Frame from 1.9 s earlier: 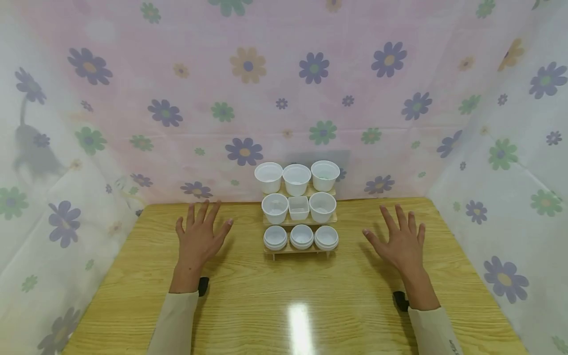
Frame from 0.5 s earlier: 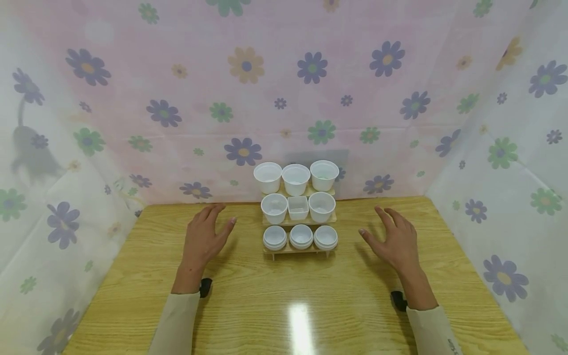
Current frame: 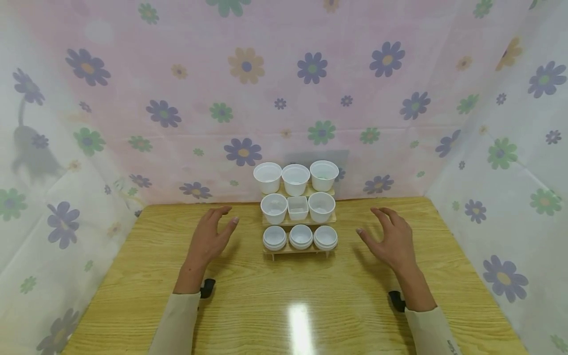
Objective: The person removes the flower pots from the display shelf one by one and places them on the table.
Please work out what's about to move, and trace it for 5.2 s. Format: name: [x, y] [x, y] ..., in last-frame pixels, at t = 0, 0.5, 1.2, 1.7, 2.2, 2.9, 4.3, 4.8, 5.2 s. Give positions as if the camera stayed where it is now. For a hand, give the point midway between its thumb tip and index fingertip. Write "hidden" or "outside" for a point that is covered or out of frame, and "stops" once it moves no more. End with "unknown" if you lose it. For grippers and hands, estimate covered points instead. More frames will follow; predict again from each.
left hand: [229, 213] [234, 214] [247, 220] [253, 223] [257, 230] [260, 237] stops
right hand: [360, 220] [356, 220] [344, 225] [335, 230] [327, 235] [318, 241] stops

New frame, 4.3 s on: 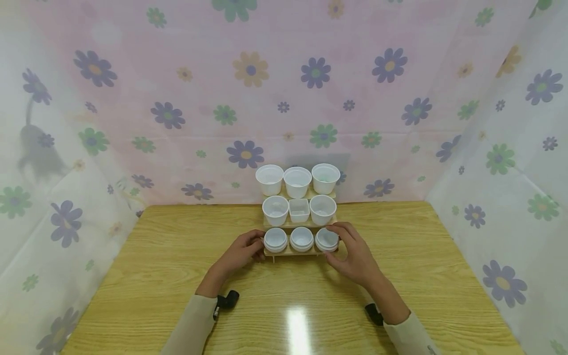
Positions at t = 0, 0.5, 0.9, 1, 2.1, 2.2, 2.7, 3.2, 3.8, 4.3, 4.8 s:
small round white flower pot: [328, 239] [328, 238] [326, 238] [326, 238] [304, 253] [301, 255] [294, 258] [281, 267] [276, 272] stops
right hand: [320, 241] [322, 240] [320, 240] [320, 240] [298, 256] [295, 257] [288, 261] [275, 271] [270, 275] stops

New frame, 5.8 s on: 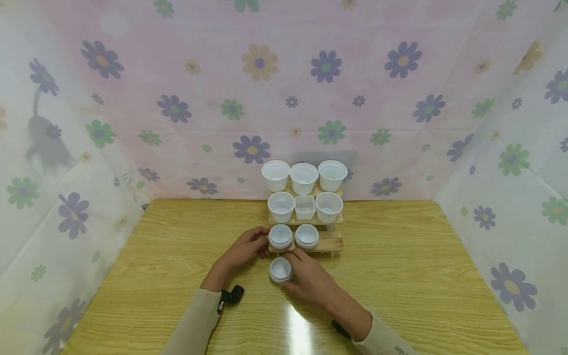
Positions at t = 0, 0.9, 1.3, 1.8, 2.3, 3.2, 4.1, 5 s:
right hand: [275, 271] [275, 269] [279, 261] [294, 249] [304, 240] [301, 239] [300, 238] [299, 244]

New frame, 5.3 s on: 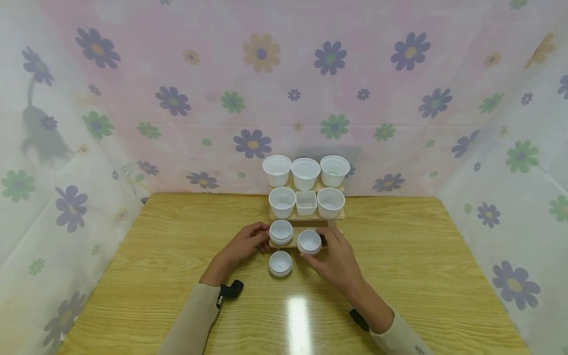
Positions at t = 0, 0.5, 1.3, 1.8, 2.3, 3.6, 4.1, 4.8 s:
small round white flower pot: [310, 243] [307, 247] [306, 255] [305, 260] stops
right hand: [302, 244] [301, 249] [301, 258] [300, 262] [300, 263] [300, 264] [297, 258] [290, 245]

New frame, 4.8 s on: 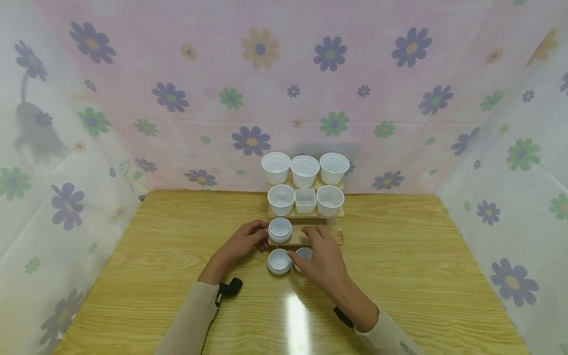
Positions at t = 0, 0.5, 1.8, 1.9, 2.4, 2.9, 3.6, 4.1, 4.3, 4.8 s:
small round white flower pot: [280, 230] [280, 230] [280, 230] [280, 230] [283, 232] [287, 233] [298, 238] [305, 242] [310, 243] [321, 246]
right hand: [289, 243] [283, 238] [273, 230] [273, 231] [275, 232] [279, 234] [290, 241] [300, 244] [304, 245] [316, 249]

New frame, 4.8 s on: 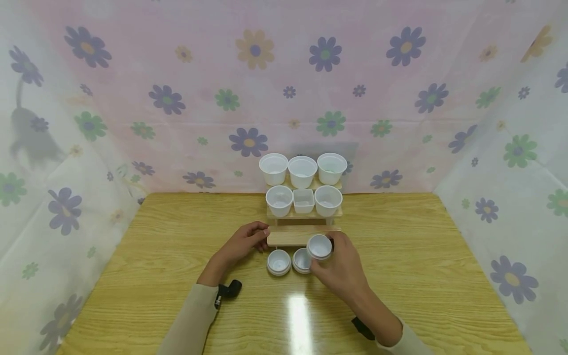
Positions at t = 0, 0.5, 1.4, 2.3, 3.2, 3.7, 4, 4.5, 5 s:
small round white flower pot: [319, 247] [326, 249] [329, 258] stops
right hand: [314, 249] [320, 252] [325, 260] [326, 262] [329, 254] [332, 235] [334, 222] [330, 208] [326, 200]

